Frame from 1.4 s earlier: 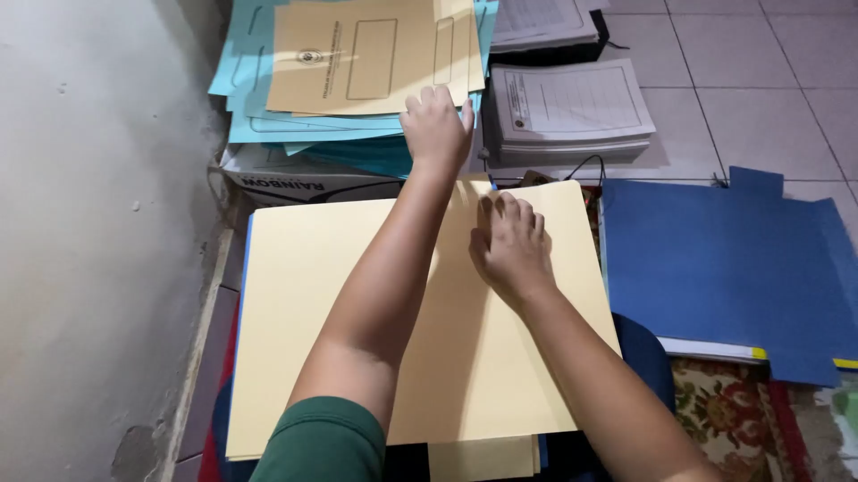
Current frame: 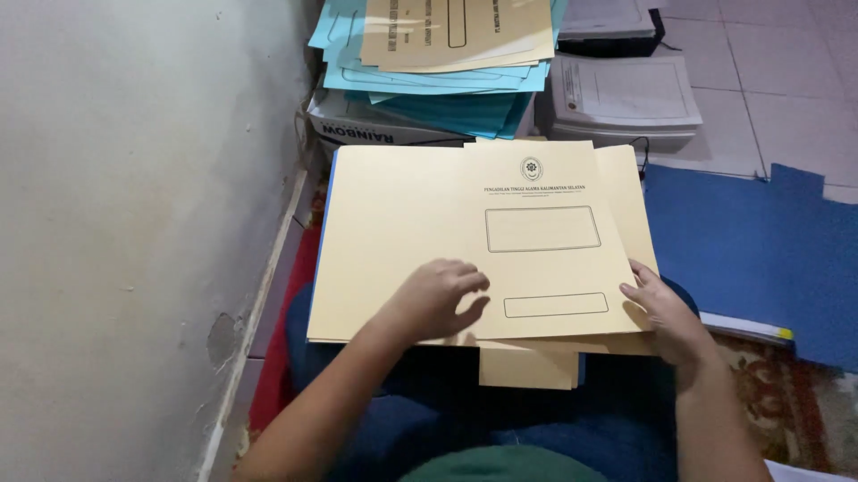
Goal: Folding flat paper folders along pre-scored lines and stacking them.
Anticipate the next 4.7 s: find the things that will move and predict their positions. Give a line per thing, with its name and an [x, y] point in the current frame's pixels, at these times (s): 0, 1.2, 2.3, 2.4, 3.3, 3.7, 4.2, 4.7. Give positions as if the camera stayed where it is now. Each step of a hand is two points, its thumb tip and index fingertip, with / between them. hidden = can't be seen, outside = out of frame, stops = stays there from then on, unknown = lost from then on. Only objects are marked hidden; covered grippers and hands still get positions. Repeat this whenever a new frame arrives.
tan paper folder with printed emblem: [550, 241] [544, 247] [541, 225] [528, 221] [489, 243] [481, 239] [469, 241] [483, 244]
left hand: [481, 302]/[482, 293] [473, 272]/[471, 227] [459, 258]/[471, 229] [460, 255]/[471, 228] [404, 196]/[416, 179] [473, 210]/[479, 194] [471, 209]/[478, 195] [472, 217]/[478, 196]
right hand: [626, 287]/[625, 260] [612, 303]/[623, 256] [604, 251]/[579, 247] [553, 261]/[546, 246] [448, 296]/[457, 250] [462, 278]/[466, 245] [517, 285]/[548, 254] [560, 270]/[585, 240]

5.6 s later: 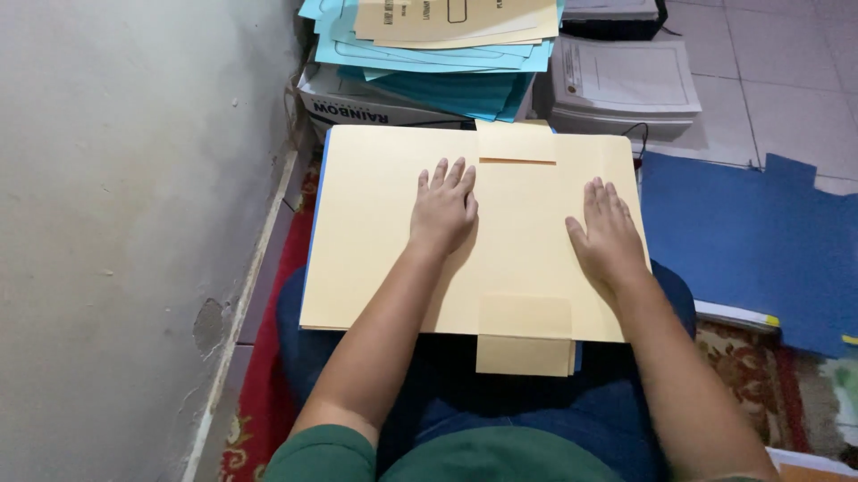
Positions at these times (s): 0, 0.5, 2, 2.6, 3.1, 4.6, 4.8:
left hand: [470, 197]/[474, 171] [471, 198]/[471, 171] [473, 200]/[467, 168] [468, 197]/[466, 169] [466, 196]/[466, 171] [466, 194]/[459, 168] [465, 193]/[455, 168]
right hand: [567, 217]/[588, 188] [564, 188]/[585, 160] [527, 357]/[512, 270] [487, 278]/[496, 230] [508, 178]/[532, 160] [561, 172]/[583, 150] [583, 220]/[612, 193]

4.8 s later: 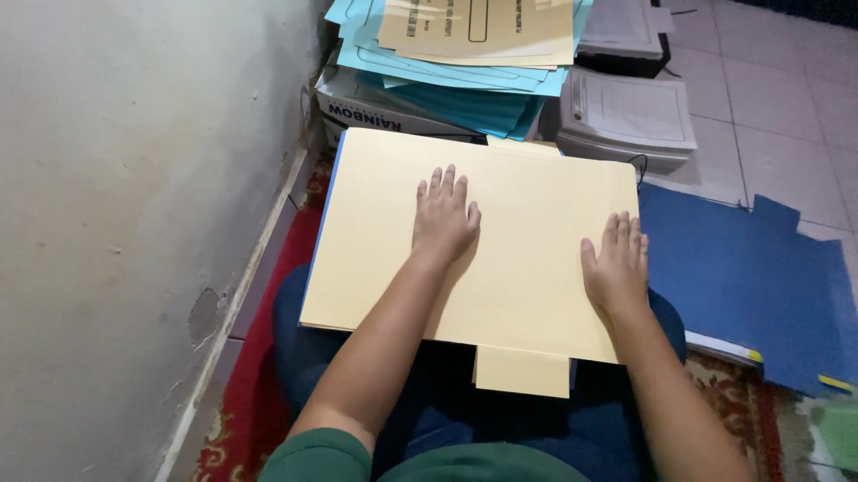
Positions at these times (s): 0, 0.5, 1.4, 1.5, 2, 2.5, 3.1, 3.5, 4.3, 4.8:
tan Mustika Green Residence folder: [477, 21] [477, 21] [477, 21] [477, 21] [477, 21] [477, 21] [477, 21] [477, 21] [480, 23] [472, 46]
left hand: [473, 206]/[465, 180] [473, 207]/[467, 182] [473, 206]/[467, 182] [474, 207]/[468, 182] [474, 205]/[468, 182] [477, 209]/[481, 187] [491, 205]/[479, 180] [467, 186]/[469, 182] [460, 186]/[464, 178] [463, 159]/[475, 167]
right hand: [585, 241]/[613, 218] [559, 240]/[589, 216] [564, 226]/[588, 205] [566, 234]/[589, 212] [566, 234]/[587, 213] [566, 234]/[585, 211] [553, 237]/[564, 226] [524, 154]/[540, 164] [511, 54]/[561, 13] [556, 117]/[565, 103]

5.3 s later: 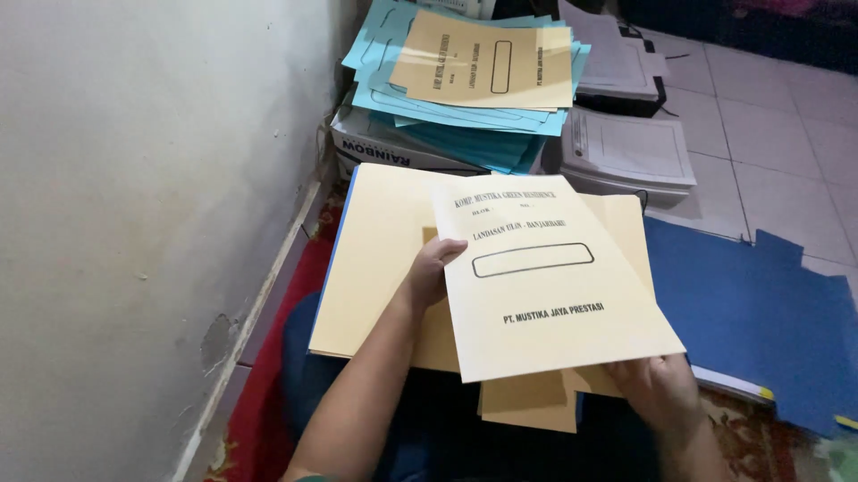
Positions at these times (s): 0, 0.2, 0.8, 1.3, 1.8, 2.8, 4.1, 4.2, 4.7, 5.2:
tan Mustika Green Residence folder: [547, 272] [561, 282] [573, 276] [553, 279] [554, 280] [558, 258] [493, 277] [487, 273] [477, 268] [480, 272]
left hand: [465, 242]/[487, 223] [486, 253]/[502, 239] [477, 260]/[476, 249] [483, 270]/[482, 240] [480, 270]/[482, 245] [479, 267]/[482, 244] [471, 272]/[477, 244] [469, 270]/[477, 245] [460, 268]/[468, 241] [458, 264]/[467, 237]
right hand: [655, 325]/[592, 318] [659, 334]/[633, 315] [643, 345]/[653, 311] [625, 347]/[631, 312] [629, 342]/[634, 310] [581, 284]/[562, 276] [467, 341]/[467, 298] [465, 331]/[466, 291] [468, 275]/[473, 240] [471, 238]/[477, 208]

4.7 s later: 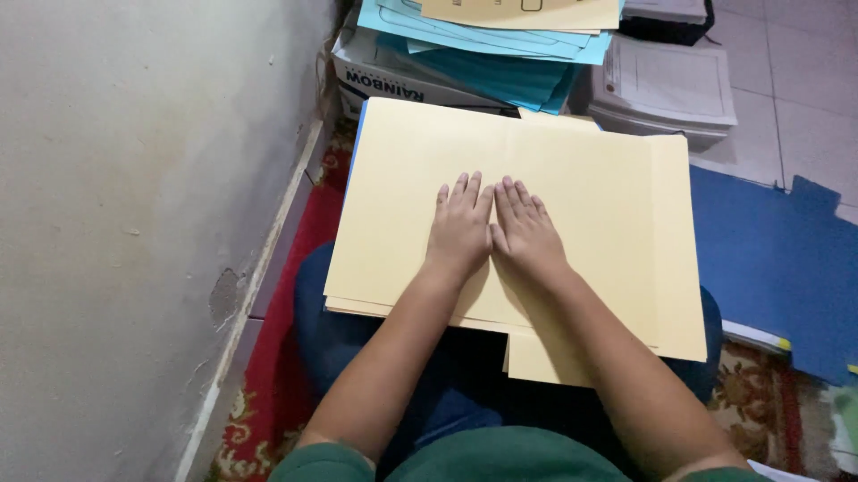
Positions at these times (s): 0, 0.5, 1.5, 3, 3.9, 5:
tan Mustika Green Residence folder: [507, 221] [509, 225] [508, 227] [439, 220] stops
tan Mustika Green Residence folder: [520, 9] [520, 9] [520, 9] [522, 8] [634, 266] [603, 239]
left hand: [483, 219]/[492, 189] [481, 215]/[491, 185] [475, 214]/[484, 180] [491, 177]/[493, 149] [544, 230]/[548, 217] [505, 242]/[502, 199]
right hand: [491, 227]/[497, 188] [495, 186]/[503, 152] [488, 178]/[497, 145] [613, 25]/[622, 31] [601, 326]/[575, 305] [665, 287]/[668, 246]

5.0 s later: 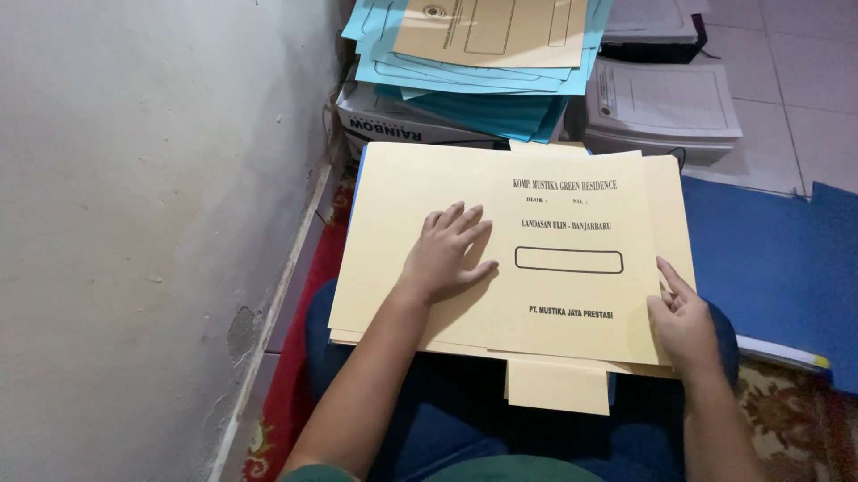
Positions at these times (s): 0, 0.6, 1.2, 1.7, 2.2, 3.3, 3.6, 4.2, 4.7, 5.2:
tan Mustika Green Residence folder: [574, 257] [577, 259] [578, 259] [577, 260] [584, 241] [502, 263] [502, 252] stops
left hand: [495, 265]/[490, 225] [500, 268]/[500, 225] [501, 270]/[501, 225] [502, 270]/[501, 227] [499, 268]/[501, 229] [489, 235]/[492, 217] [487, 236]/[487, 232] [477, 237]/[481, 229] [475, 234]/[479, 224] [468, 233]/[476, 220]
right hand: [659, 301]/[660, 260] [666, 304]/[670, 260] [669, 305]/[674, 261] [643, 294]/[668, 258] [619, 273]/[598, 242] [486, 335]/[490, 281] [492, 263]/[493, 228] [492, 255]/[501, 218] [483, 203]/[496, 171] [478, 302]/[487, 259]

